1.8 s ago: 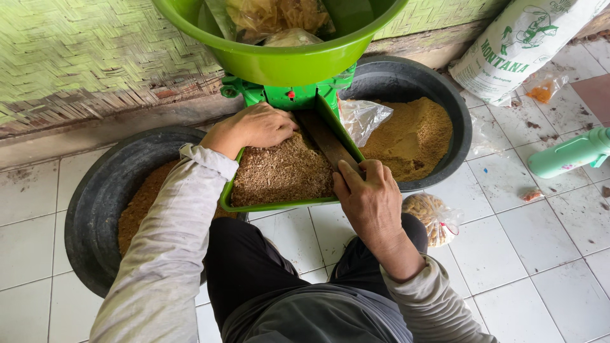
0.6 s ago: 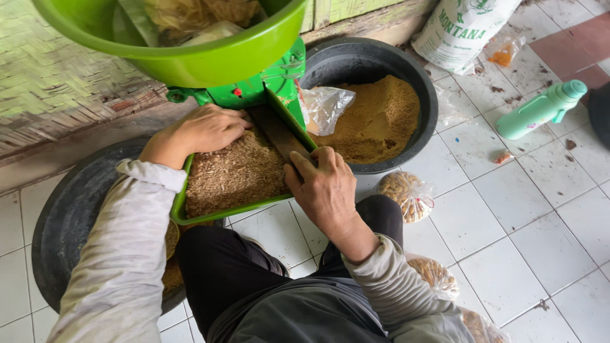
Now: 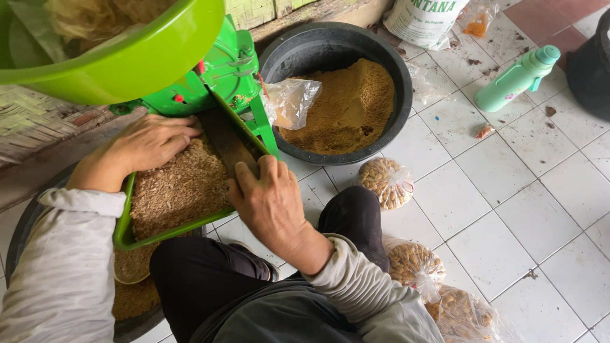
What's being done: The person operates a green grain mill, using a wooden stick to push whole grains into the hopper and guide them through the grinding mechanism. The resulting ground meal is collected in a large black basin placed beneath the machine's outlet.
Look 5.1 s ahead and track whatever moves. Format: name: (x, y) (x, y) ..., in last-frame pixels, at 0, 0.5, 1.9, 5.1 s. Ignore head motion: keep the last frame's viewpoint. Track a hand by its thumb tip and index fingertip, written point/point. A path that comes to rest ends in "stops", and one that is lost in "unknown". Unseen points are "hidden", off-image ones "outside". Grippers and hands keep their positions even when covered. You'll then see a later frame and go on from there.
flat wooden stick: (230, 147) (230, 139) (270, 171) hidden
clear plastic outlet bag: (290, 101) (290, 101) (290, 101) (303, 92)
right hand: (232, 182)/(240, 167) (234, 176)/(242, 155) (325, 187)/(330, 181) (322, 112)/(318, 111)

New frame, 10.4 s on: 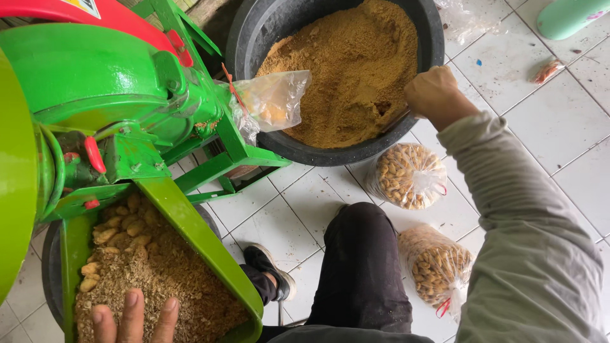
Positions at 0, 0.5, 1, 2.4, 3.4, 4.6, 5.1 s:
flat wooden stick: (396, 121) (345, 138) (373, 75) outside outside outside outside
right hand: (416, 109)/(419, 106) (361, 135)/(354, 127) (391, 100)/(394, 89) outside outside outside outside

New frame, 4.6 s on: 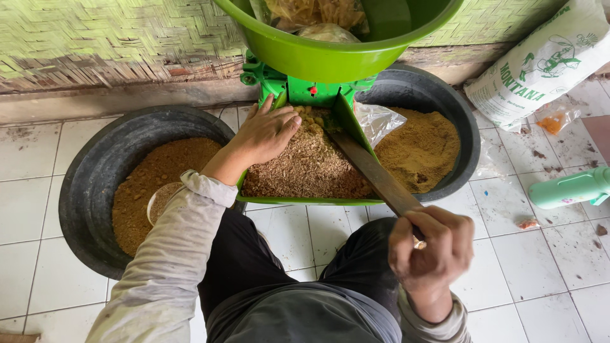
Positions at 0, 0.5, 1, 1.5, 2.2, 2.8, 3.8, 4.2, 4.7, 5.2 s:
flat wooden stick: (376, 179) (354, 156) (341, 144) (343, 146) (362, 164) (361, 160) (359, 162) (356, 157) (346, 149) (343, 146)
left hand: (297, 120)/(296, 114) (297, 120)/(296, 113) (296, 121)/(296, 112) (296, 122)/(295, 113) (295, 123)/(294, 115) (293, 122)/(293, 115) (300, 107)/(287, 127) (302, 106)/(284, 126) (294, 113)/(293, 109) (295, 160)/(282, 128)
right hand: (401, 208)/(406, 207) (374, 198)/(381, 192) (351, 187)/(354, 170) (354, 189)/(358, 172) (384, 205)/(391, 200) (385, 203)/(393, 197) (382, 201)/(390, 194) (373, 200)/(378, 189) (356, 191)/(361, 178) (354, 192)/(358, 177)

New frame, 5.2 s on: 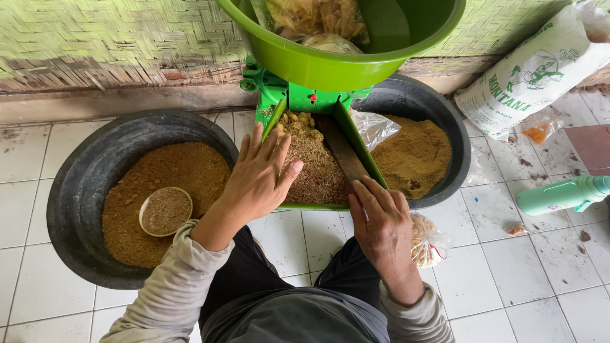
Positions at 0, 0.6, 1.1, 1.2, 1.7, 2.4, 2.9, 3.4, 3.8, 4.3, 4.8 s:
flat wooden stick: (343, 153) (390, 182) (406, 189) (398, 188) (379, 190) (368, 178) (366, 170) (356, 164) (349, 155) stops
left hand: (296, 166)/(283, 135) (295, 166)/(283, 142) (295, 168)/(283, 143) (295, 167)/(282, 144) (313, 145)/(309, 129) (307, 138)/(299, 147) (309, 137)/(296, 143) (307, 135)/(294, 139) (308, 135)/(297, 141) (309, 137)/(308, 141) (298, 132)/(289, 103)
right hand: (353, 197)/(358, 183) (429, 217)/(438, 217) (453, 221)/(468, 222) (436, 216)/(449, 218) (411, 230)/(419, 230) (395, 228)/(405, 222) (379, 209)/(388, 202) (367, 204)/(375, 193) (359, 201)/(365, 188) (355, 198)/(360, 183) (357, 196)/(361, 179)

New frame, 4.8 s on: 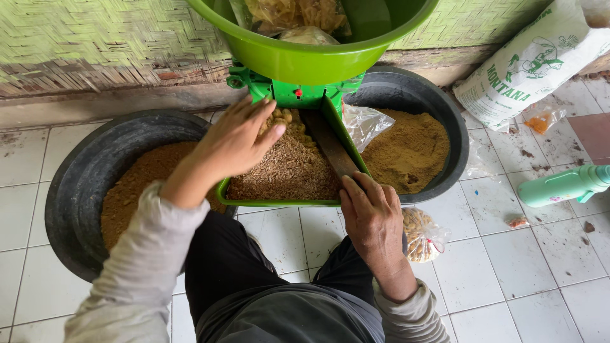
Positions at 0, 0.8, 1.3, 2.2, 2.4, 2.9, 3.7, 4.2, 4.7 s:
flat wooden stick: (333, 151) (339, 165) (329, 150) (338, 159) (341, 161) (329, 152) (328, 152) (342, 164) (349, 168)
left hand: (283, 130)/(274, 100) (286, 154)/(265, 119) (289, 157)/(266, 121) (289, 159)/(266, 122) (289, 158)/(266, 122) (288, 159)/(265, 122) (288, 160)/(266, 125) stops
right hand: (344, 194)/(347, 177) (350, 202)/(356, 193) (341, 196)/(343, 181) (354, 201)/(359, 191) (358, 204)/(362, 193) (343, 196)/(346, 180) (340, 196)/(343, 180) (358, 205)/(369, 195) (372, 211)/(388, 203)

